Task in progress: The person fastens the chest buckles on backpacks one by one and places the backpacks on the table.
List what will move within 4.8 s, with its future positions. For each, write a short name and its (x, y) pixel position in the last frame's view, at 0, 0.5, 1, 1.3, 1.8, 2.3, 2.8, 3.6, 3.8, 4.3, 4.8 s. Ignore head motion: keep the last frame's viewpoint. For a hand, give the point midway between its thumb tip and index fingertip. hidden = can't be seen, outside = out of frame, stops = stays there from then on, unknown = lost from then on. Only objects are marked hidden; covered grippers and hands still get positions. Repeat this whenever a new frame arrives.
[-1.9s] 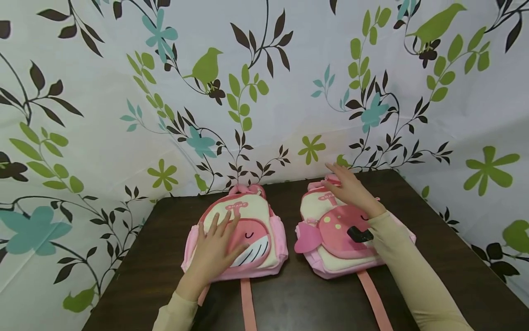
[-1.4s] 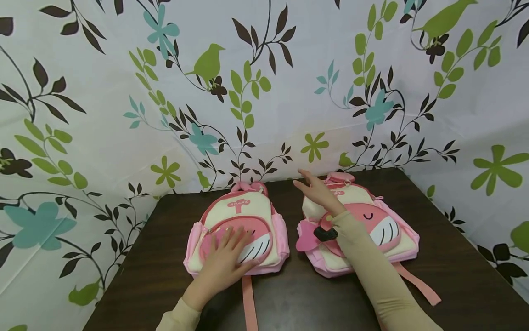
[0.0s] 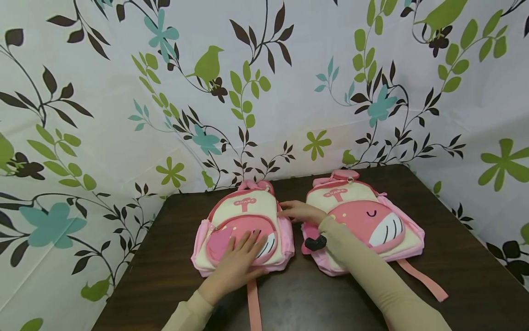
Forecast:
pink whale backpack: (244, 232) (249, 230) (258, 218) (265, 209) (258, 209) (240, 213) (232, 213) (222, 213) (221, 212) (216, 213) (214, 216)
right hand: (275, 211) (281, 203) (281, 181) (279, 167) (257, 167) (238, 172) (237, 175) (244, 198) (243, 206) (237, 224) (236, 233)

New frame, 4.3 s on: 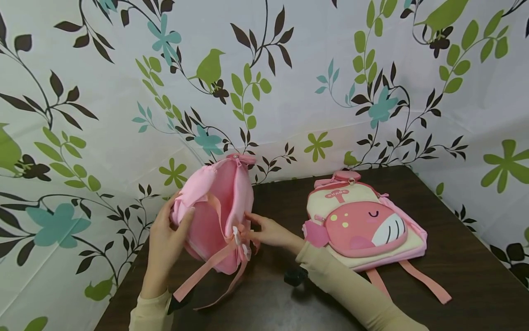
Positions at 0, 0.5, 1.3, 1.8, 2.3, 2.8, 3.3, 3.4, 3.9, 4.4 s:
pink whale backpack: (217, 213) (215, 216) (226, 222) (235, 224) (241, 231) stops
left hand: (180, 203) (175, 208) (181, 225) (188, 239) (196, 261) (206, 245) (247, 235) (251, 234) (263, 236) (264, 237)
right hand: (238, 224) (237, 234) (246, 236) (255, 235) (259, 235) (261, 231) (263, 232) (264, 232) (270, 231) (270, 231)

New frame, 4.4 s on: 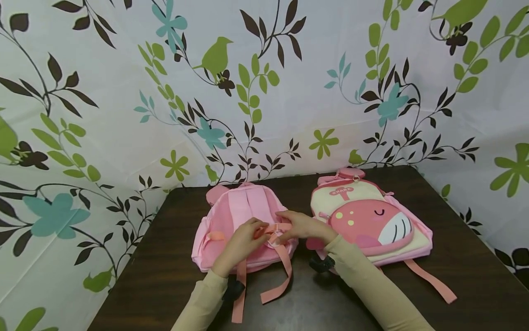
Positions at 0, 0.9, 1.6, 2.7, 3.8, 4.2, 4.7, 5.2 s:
left hand: (267, 235) (268, 235) (255, 221) (242, 211) stops
right hand: (273, 228) (273, 228) (273, 229) (259, 232) (256, 241) (252, 240) (248, 242) (247, 245)

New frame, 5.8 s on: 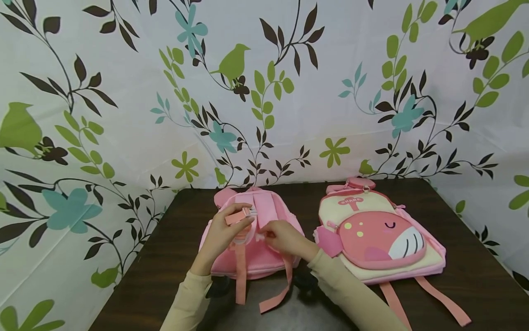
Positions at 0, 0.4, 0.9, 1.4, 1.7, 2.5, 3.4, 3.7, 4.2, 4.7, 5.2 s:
right hand: (259, 240) (261, 216) (262, 207) (262, 209) (262, 210) stops

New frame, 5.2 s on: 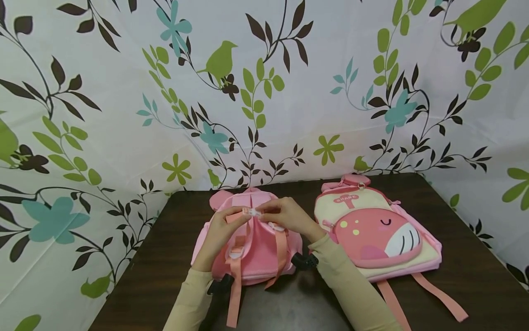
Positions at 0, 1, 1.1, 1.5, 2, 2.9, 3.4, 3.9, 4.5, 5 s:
left hand: (247, 215) (249, 216) (250, 217) (250, 217) (246, 220) (242, 250) (242, 254) (242, 253) (242, 245) (261, 224)
right hand: (255, 216) (253, 218) (253, 218) (254, 218) (253, 218) (248, 247) (248, 252) (247, 251) (261, 238) (298, 222)

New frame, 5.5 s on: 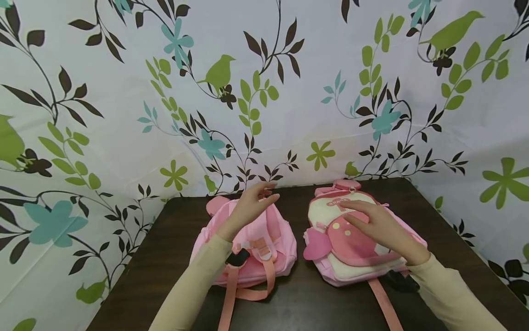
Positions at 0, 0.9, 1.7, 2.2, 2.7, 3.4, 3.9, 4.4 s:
pink whale backpack: (365, 234) (365, 234) (365, 234) (365, 234) (366, 233) (365, 227) (357, 222) (337, 217)
left hand: (277, 193) (313, 202) (316, 217) (315, 214) (315, 215) (316, 209) (316, 191) (311, 163)
right hand: (343, 215) (354, 250) (348, 269) (346, 269) (346, 268) (347, 259) (352, 239) (354, 223)

